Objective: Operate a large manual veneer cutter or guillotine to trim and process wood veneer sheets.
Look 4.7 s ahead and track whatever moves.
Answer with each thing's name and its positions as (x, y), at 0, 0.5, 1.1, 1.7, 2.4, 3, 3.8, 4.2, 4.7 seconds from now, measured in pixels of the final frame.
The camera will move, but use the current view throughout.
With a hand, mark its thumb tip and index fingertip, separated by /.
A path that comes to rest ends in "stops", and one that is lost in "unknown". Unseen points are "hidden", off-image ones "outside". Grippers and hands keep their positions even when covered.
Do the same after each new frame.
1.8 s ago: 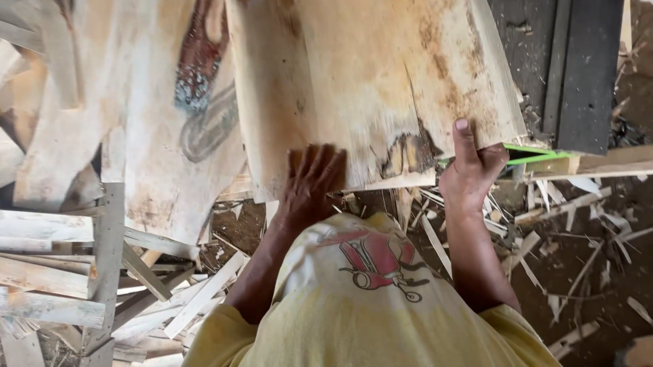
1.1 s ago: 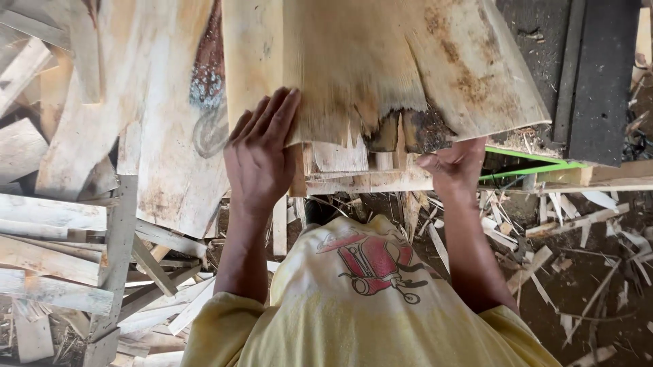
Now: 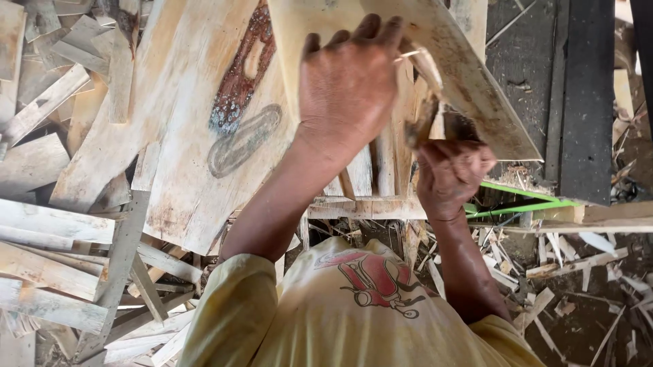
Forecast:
large veneer sheet with ragged hole: (408, 51) (343, 94) (335, 105) (393, 124) (479, 136) (476, 126) (495, 135) (482, 154) (484, 151)
left hand: (387, 42)/(388, 26) (306, 175)/(306, 160) (301, 213)/(309, 188) (329, 246)/(311, 192) (382, 189)/(373, 159) (388, 132)/(367, 123) (415, 132)/(398, 103) (379, 166)/(375, 154) (408, 210)/(386, 196)
right hand: (415, 148)/(422, 145) (414, 182)/(417, 179) (397, 174)/(413, 152) (477, 239)/(484, 232) (534, 237)/(550, 232) (516, 238)/(554, 230) (552, 240)/(545, 242) (566, 265)/(560, 263) (555, 262)/(548, 249)

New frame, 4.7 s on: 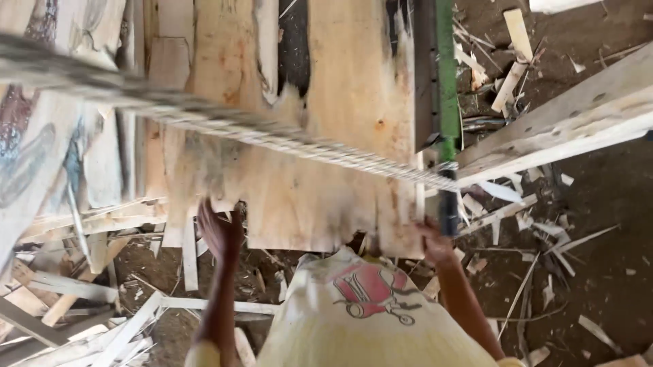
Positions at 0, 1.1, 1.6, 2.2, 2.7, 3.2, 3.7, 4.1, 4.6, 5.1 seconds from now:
large veneer sheet with ragged hole: (301, 127) (302, 143) (309, 151) (325, 149) (328, 149) (324, 119) (342, 126) (346, 126) (336, 133) (339, 138)
left hand: (238, 204)/(203, 195) (314, 248)/(313, 240) (320, 276)/(325, 265) (339, 271)/(348, 258) (350, 251)/(353, 246) (355, 245)/(353, 241) (324, 221)/(318, 218) (323, 222)/(322, 218) (306, 227)/(305, 225) (317, 234)/(315, 235)
right hand: (412, 224)/(412, 212) (425, 222)/(427, 211) (442, 222)/(434, 198) (432, 225)/(431, 203) (429, 227)/(427, 208) (426, 223)/(424, 208) (436, 220)/(429, 207) (409, 228)/(400, 229) (374, 242)/(362, 254) (401, 243)/(401, 254)

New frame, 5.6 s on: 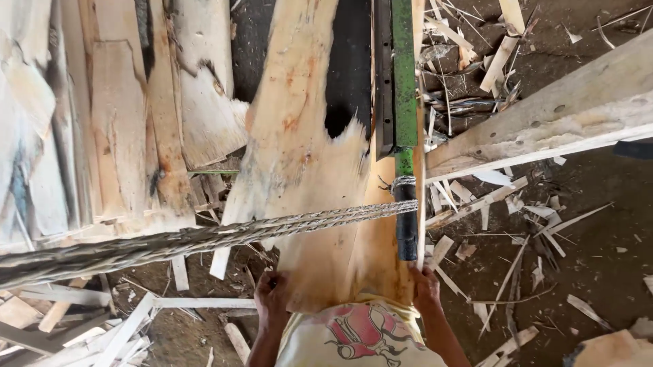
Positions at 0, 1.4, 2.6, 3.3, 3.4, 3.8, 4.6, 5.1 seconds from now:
large veneer sheet with ragged hole: (316, 163) (349, 215) (351, 204) (360, 229) (359, 228) (367, 223) (364, 221) (337, 216)
left hand: (284, 277)/(282, 278) (277, 313)/(275, 315) (254, 200)/(238, 199) (284, 215)/(261, 234) (281, 213)/(262, 227) (297, 193)/(268, 210) (285, 175)/(251, 193) (228, 196)/(207, 212)
right hand: (411, 263)/(413, 266) (461, 308)/(458, 304) (469, 326)/(469, 318) (472, 334)/(472, 329) (468, 320)/(469, 313) (461, 323)/(464, 314) (467, 328)/(474, 318) (459, 325)/(455, 304)

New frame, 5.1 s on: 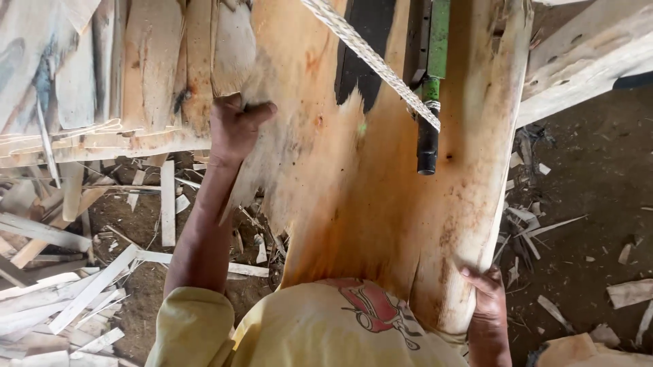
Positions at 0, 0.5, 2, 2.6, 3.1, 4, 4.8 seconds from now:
large veneer sheet with ragged hole: (367, 148) (347, 152) (334, 124) (320, 114) (318, 103) (322, 94) (308, 93)
green cutter blade arm with black handle: (434, 51) (434, 51) (434, 51) (434, 51) (428, 64) (430, 68) (415, 80)
left hand: (269, 106)/(247, 119) (238, 142)/(236, 145) (245, 133)/(215, 121) (317, 233)/(329, 233) (333, 222)/(341, 218) (340, 206)/(336, 200) (340, 190)/(339, 188)
right hand: (466, 272)/(463, 254) (461, 292)/(449, 285) (456, 214)/(445, 214) (431, 198)/(455, 189) (404, 182)/(425, 144) (410, 187)/(437, 143) (391, 183)/(415, 139)

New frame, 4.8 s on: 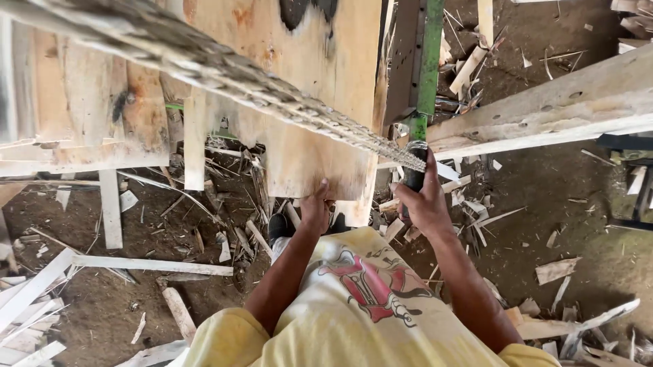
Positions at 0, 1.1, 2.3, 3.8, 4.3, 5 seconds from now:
large veneer sheet with ragged hole: (296, 71) (317, 80) (324, 66) (306, 69) (326, 72) (326, 73)
green cutter blade arm with black handle: (424, 76) (495, 51) stops
left hand: (325, 181)/(323, 178) (275, 152)/(285, 147) (293, 148)/(291, 141) (375, 115)/(355, 83) (309, 127)/(286, 110) (288, 124)/(290, 129)
right hand: (394, 187)/(421, 142) (380, 220)/(374, 206) (364, 182)/(375, 163) (344, 179)/(360, 136) (376, 195)/(378, 168) (359, 199)/(359, 186)

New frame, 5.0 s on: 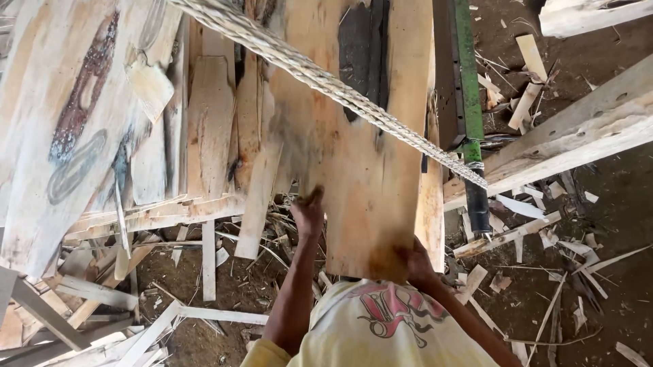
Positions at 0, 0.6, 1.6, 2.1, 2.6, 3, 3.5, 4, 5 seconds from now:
large veneer sheet with ragged hole: (352, 143) (233, 133) (210, 113) stops
green cutter blade arm with black handle: (465, 92) (465, 92) (465, 92) (465, 92) (465, 92) (465, 92) (465, 92) (429, 70) (424, 71)
narrow brown-stained veneer strip: (431, 199) (431, 199) (428, 189) (423, 189) (486, 108) (510, 6) (382, 56) (361, 87) (381, 103)
left hand: (320, 187)/(323, 191) (231, 174)/(228, 165) (391, 183)/(374, 159) (393, 212)/(381, 190) (363, 212)/(358, 196) (383, 118)/(370, 100) (331, 174)/(334, 181) (318, 186)/(334, 192) (363, 181)/(350, 172)
right hand: (396, 248)/(395, 236) (351, 212)/(345, 196) (383, 222)/(388, 219) (420, 219)/(423, 219) (499, 176)/(501, 175) outside (411, 96)/(424, 110) (436, 191)/(434, 182) (427, 191)/(437, 168)

